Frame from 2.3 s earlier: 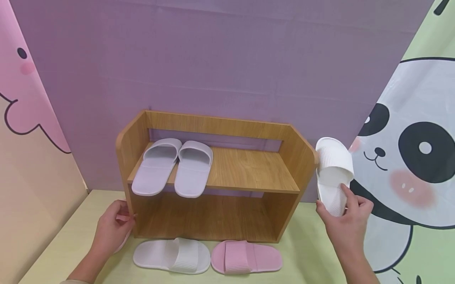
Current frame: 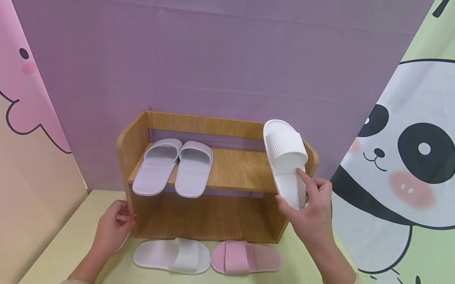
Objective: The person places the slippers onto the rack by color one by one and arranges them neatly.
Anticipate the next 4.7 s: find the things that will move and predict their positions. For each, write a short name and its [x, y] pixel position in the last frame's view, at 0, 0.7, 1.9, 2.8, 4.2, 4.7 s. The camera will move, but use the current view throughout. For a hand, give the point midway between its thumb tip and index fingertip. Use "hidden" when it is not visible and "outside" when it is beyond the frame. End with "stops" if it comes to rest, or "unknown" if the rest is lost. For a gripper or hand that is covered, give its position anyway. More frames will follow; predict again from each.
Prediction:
white slipper: [287, 163] [271, 164] [264, 167] [265, 168] stops
right hand: [293, 183] [279, 179] [274, 177] [273, 178] [299, 204] [296, 207]

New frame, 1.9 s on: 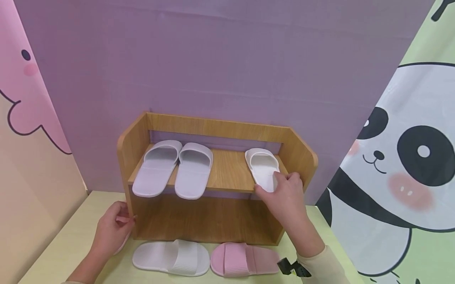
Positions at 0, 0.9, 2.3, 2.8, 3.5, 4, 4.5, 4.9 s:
left hand: [147, 210] [147, 210] [147, 210] [147, 210] [143, 216] [165, 244] [171, 252] [170, 254]
right hand: [274, 179] [273, 180] [299, 206] [295, 209] stops

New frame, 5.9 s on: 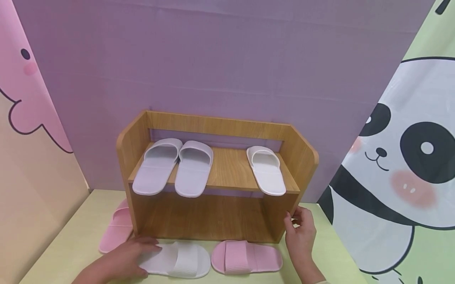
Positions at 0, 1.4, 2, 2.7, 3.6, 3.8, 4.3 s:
white slipper: [173, 260] [177, 249] [192, 245] [212, 238] [225, 198] [229, 189] [231, 169]
left hand: [167, 259] [167, 250] [181, 249] [197, 248] [218, 219] [224, 210] [233, 191]

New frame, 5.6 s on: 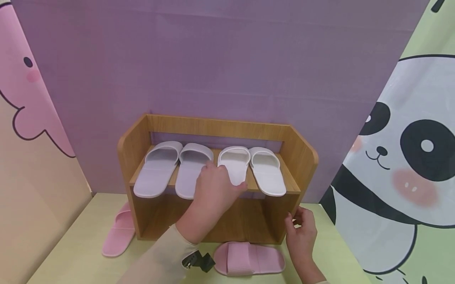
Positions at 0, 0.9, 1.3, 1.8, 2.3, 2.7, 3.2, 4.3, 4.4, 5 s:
left hand: [242, 180] [247, 185] [249, 186] [248, 186] [248, 187] [244, 197] [208, 219] [143, 228] [142, 228] [138, 229]

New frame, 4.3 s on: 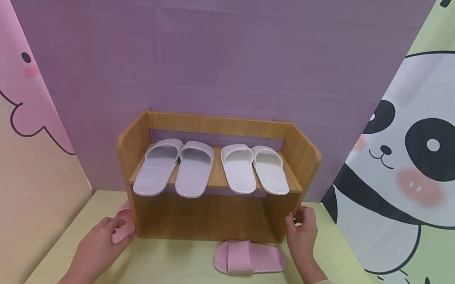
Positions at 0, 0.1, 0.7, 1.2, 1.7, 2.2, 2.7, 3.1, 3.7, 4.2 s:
pink slipper: [123, 227] [123, 227] [122, 228] [123, 227] [123, 227] [123, 224] [119, 215] [113, 202] [107, 191] [102, 185]
left hand: [143, 226] [142, 226] [138, 227] [140, 225] [140, 228] [135, 227] [129, 221] [123, 214] [119, 206] [117, 202]

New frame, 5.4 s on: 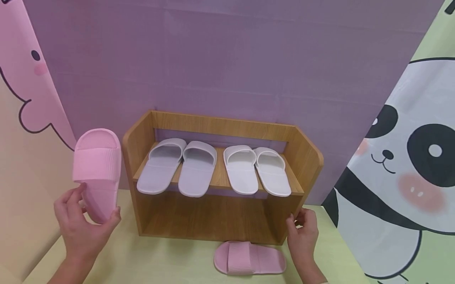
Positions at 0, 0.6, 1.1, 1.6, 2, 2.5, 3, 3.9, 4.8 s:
pink slipper: [98, 174] [121, 178] [154, 187] [176, 195] [187, 202] [203, 219] [212, 231] [211, 231] [204, 216]
left hand: [113, 195] [131, 198] [156, 207] [174, 211] [184, 216] [198, 232] [205, 242] [207, 240] [205, 226]

